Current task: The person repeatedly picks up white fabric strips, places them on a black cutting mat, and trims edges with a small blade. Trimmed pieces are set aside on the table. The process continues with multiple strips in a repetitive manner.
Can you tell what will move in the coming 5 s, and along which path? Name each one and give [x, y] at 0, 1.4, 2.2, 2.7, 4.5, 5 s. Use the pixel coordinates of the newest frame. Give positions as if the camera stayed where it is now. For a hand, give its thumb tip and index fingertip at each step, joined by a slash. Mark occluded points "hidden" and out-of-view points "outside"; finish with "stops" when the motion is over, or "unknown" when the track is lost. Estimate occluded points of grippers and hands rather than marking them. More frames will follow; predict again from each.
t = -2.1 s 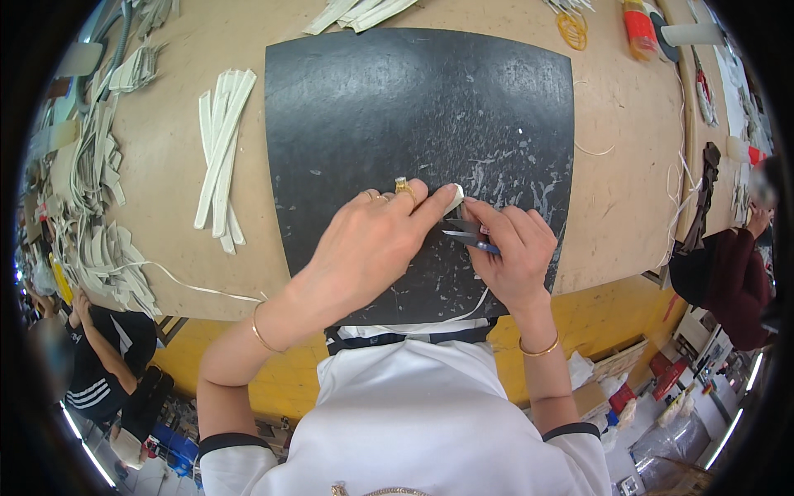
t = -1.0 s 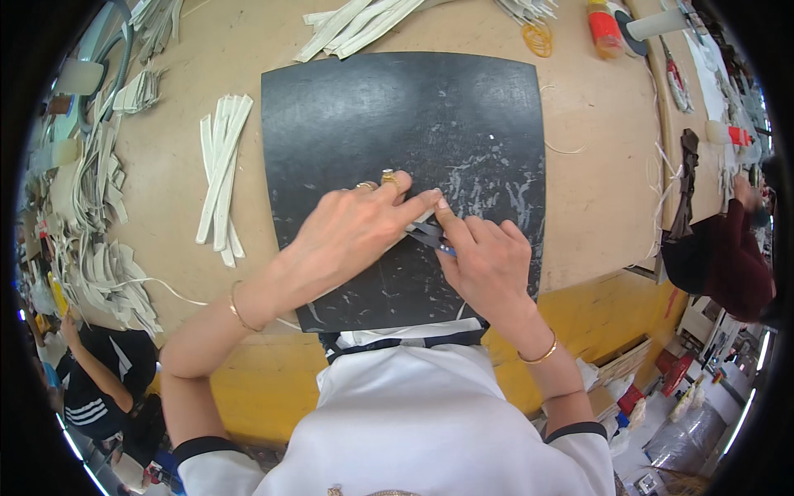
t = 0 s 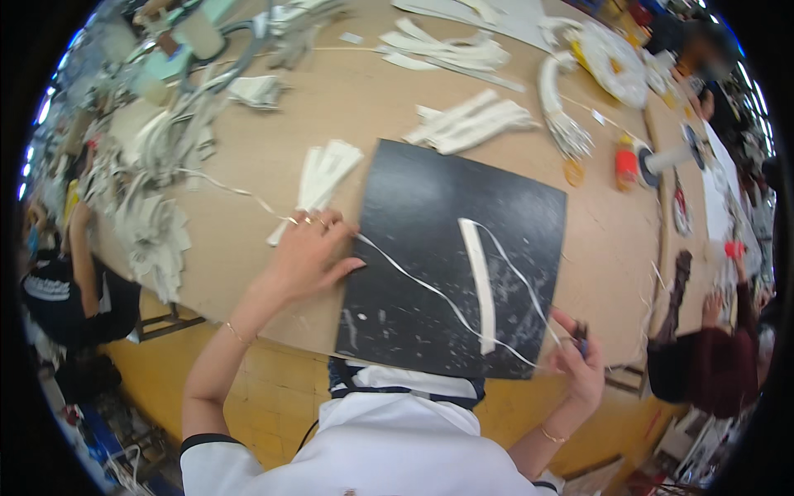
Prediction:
white fabric strip: [481, 283] [502, 304] [494, 285] [493, 290] [412, 299] [417, 301]
blue-handled thread snips: [581, 340] [544, 280] [583, 326] [565, 302] [573, 324] [506, 233]
long thin white tape: [440, 295] [450, 332] [559, 283] [538, 276] [555, 253] [486, 235]
left hand: [362, 264]/[354, 235] [288, 357]/[296, 346] [494, 299]/[501, 257] [471, 270]/[483, 245] [409, 305]/[425, 286] [437, 257]/[454, 242]
right hand: [562, 342]/[561, 312] [526, 292]/[517, 263] [572, 337]/[560, 313] [556, 311]/[539, 288] [538, 323]/[547, 311] [480, 239]/[488, 230]

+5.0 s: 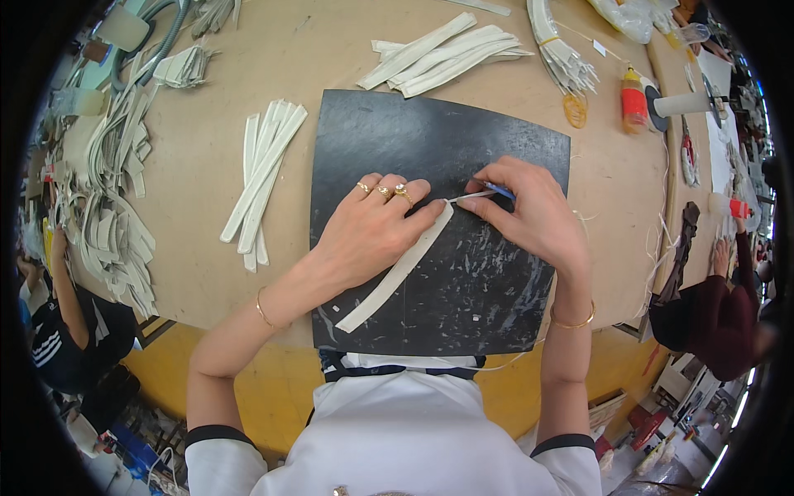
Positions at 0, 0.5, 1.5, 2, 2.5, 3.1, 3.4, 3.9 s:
white fabric strip: [399, 272] [400, 273] [399, 275] [400, 274] [440, 248] [446, 271] stops
blue-handled thread snips: [499, 190] [483, 210] [462, 251] [448, 249] [608, 270] [440, 209] [433, 191] [433, 251]
long thin white tape: [474, 195] [569, 217] [568, 218] [569, 219] [541, 222] [415, 213] [405, 211] [542, 237]
left hand: [416, 224]/[435, 205] [415, 228]/[433, 209] [419, 233]/[436, 207] [416, 228]/[436, 206] [409, 223]/[384, 190] [380, 246]/[393, 219] stops
right hand: [467, 201]/[476, 186] [467, 215]/[466, 196] [467, 242]/[456, 210] [465, 255]/[448, 214] [581, 262]/[593, 233] [415, 221]/[452, 219] [407, 203]/[442, 204] [440, 241]/[421, 219]

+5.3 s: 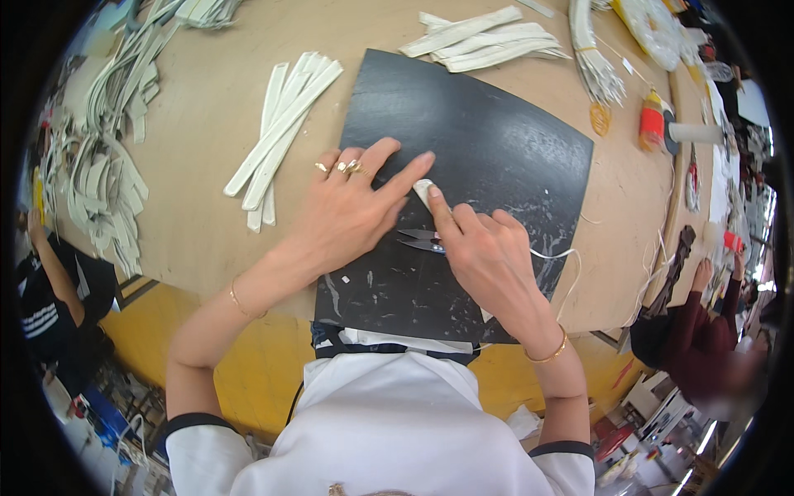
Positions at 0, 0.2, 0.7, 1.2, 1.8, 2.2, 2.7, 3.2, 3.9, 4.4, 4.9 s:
white fabric strip: [428, 196] [423, 200] [455, 250] [413, 232] [405, 228] [411, 231] [444, 250] [441, 253] [426, 236] stops
blue-handled thread snips: [428, 241] [428, 237] [557, 297] [447, 243] [442, 225] [449, 226] [550, 284] [540, 287] [539, 275] [538, 275] [560, 276]
long thin white tape: [573, 252] [576, 251] [529, 283] [566, 260] [549, 263] [553, 258] [512, 276] [504, 276] [501, 261] [502, 259] [513, 260]
left hand: [388, 202]/[422, 173] [382, 207]/[417, 178] [401, 294]/[403, 236] [406, 288]/[408, 235] [418, 293]/[409, 237] [400, 282]/[403, 229] [392, 275]/[391, 217] [391, 278]/[419, 234] [411, 282]/[405, 219] [421, 292]/[414, 226] [428, 298]/[405, 222]
right hand: [456, 237]/[437, 192] [454, 233]/[439, 189] [521, 309]/[541, 274] [432, 247]/[447, 236] [409, 221]/[434, 237] [419, 230]/[440, 242] [524, 279]/[527, 291] [516, 279]/[523, 292] [507, 262]/[518, 275] [516, 262]/[523, 275] [529, 265]/[538, 274]

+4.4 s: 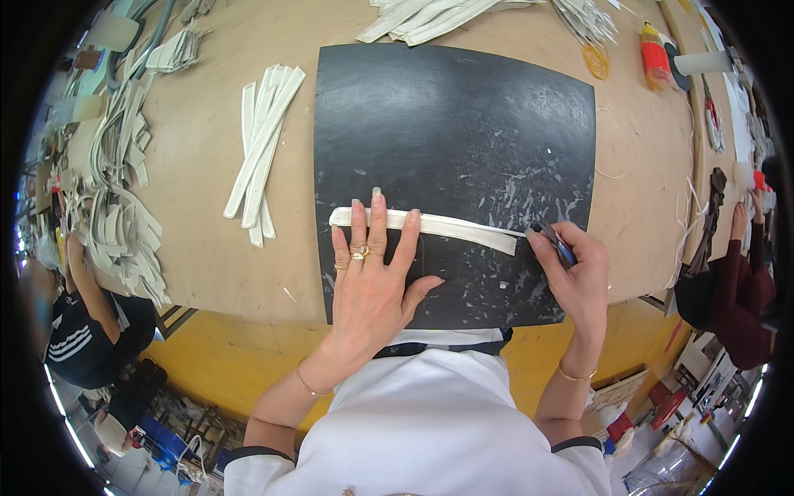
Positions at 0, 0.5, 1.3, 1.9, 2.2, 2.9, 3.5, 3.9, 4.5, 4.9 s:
blue-handled thread snips: [558, 246] [580, 245] [554, 261] [582, 245] [575, 257] [550, 250] [477, 215] [511, 224] [502, 226] [488, 218]
long thin white tape: [517, 233] [524, 233] [519, 247] [526, 230] [530, 243] [521, 237] [590, 258] [597, 264] stops
left hand: [435, 281]/[414, 213] [443, 286]/[403, 211] [455, 293]/[422, 222] [459, 302]/[413, 217] [457, 284]/[416, 218] [458, 301]/[428, 219] [457, 288]/[426, 215] [460, 291]/[430, 214] [473, 290]/[458, 222] [474, 286]/[451, 216]
right hand: [532, 235]/[543, 248] [542, 237]/[556, 246] [526, 253]/[537, 262] [550, 234]/[559, 241] [553, 247]/[562, 259] [519, 242]/[545, 262] [451, 218]/[477, 224] [485, 226]/[508, 235] [480, 223]/[505, 241] [475, 222]/[498, 236]

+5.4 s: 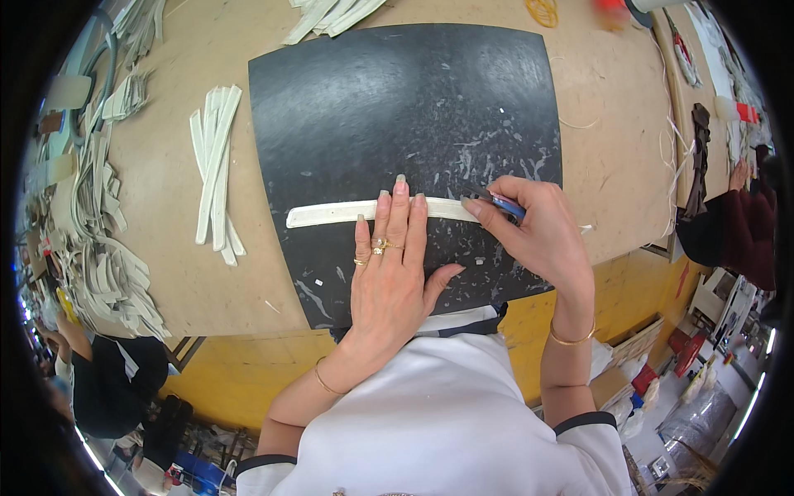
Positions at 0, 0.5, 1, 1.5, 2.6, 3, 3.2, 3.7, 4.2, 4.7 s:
blue-handled thread snips: [501, 203] [492, 203] [487, 204] [513, 209] stops
long thin white tape: [587, 227] [588, 227] [599, 238] [492, 209] [483, 209] [480, 209] [479, 209] [487, 203] [491, 201] [493, 201]
left hand: [453, 270]/[415, 197] [466, 273]/[448, 205] [462, 279]/[450, 213] [463, 279]/[450, 215] [447, 261]/[428, 206] [440, 256]/[423, 199] [456, 262]/[457, 209] [474, 267]/[474, 216] [473, 272]/[482, 224] [485, 272]/[463, 212]
right hand: [472, 205]/[494, 214] [470, 204]/[496, 215] [461, 202]/[485, 213] [486, 209]/[508, 221] [489, 211]/[507, 215] [489, 207]/[505, 215] [491, 208]/[506, 216] [494, 202]/[506, 209] [498, 211]/[513, 213] [495, 212]/[509, 209]

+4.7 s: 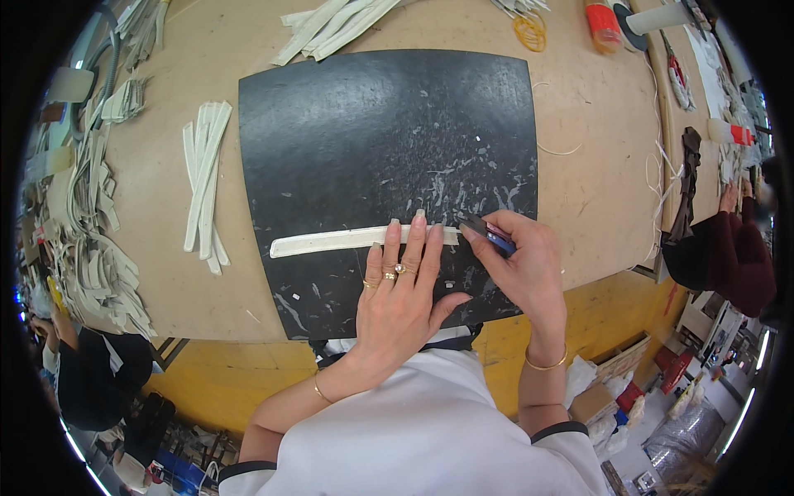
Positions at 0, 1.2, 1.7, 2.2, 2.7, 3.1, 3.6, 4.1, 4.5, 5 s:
white fabric strip: [365, 237] [366, 262] [367, 255] [378, 251] [379, 251] [395, 249] [300, 39] [354, 2] stops
blue-handled thread snips: [491, 236] [461, 244] [461, 233] [401, 248] [512, 218] [504, 165] [498, 150] hidden hidden hidden
long thin white tape: [459, 231] [569, 255] stops
left hand: [459, 293]/[439, 234] [440, 277]/[438, 233] [440, 270]/[440, 226] [405, 307]/[375, 251] [398, 284]/[377, 244] [371, 265]/[362, 256] [294, 88]/[287, 69] [375, 48]/[357, 36] [351, 31]/[349, 34] [355, 34]/[350, 35]
right hand: [470, 236]/[485, 233] [461, 259]/[473, 237] [467, 249]/[470, 226] [411, 265]/[405, 240] [508, 225]/[518, 201] [503, 173]/[504, 160] [488, 150]/[488, 139] [717, 351]/[717, 341] [740, 395]/[741, 391] [763, 162]/[754, 162]

